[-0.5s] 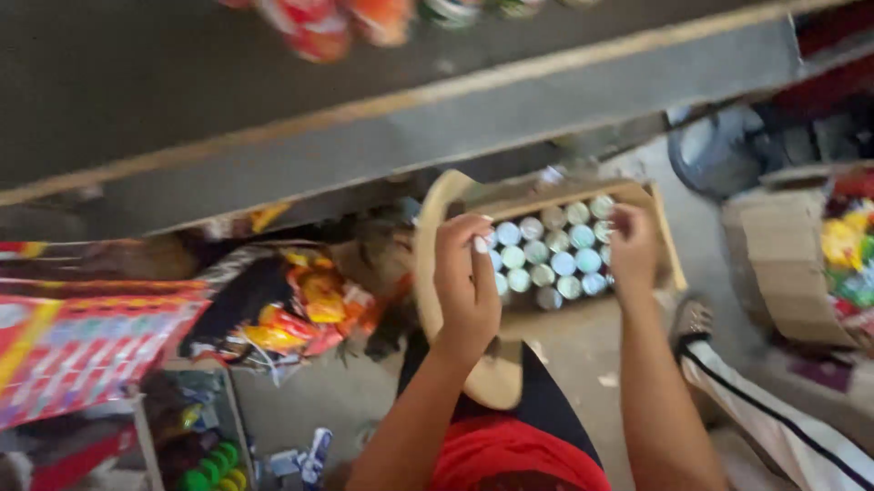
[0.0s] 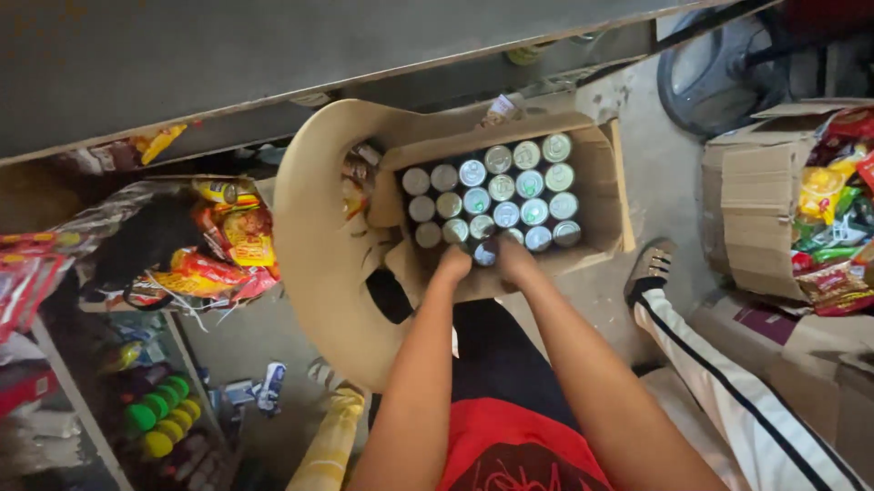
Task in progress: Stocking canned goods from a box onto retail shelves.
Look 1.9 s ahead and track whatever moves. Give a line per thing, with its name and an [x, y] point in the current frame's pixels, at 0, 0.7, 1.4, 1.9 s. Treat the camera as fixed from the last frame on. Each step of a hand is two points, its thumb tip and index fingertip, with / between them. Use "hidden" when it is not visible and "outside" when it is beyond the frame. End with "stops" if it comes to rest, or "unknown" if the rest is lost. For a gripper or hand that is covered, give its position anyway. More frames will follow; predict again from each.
left hand: [469, 244]/[471, 241] [497, 261]/[493, 256] [100, 202]/outside outside
right hand: [498, 247]/[493, 239] [506, 253]/[509, 225] outside outside

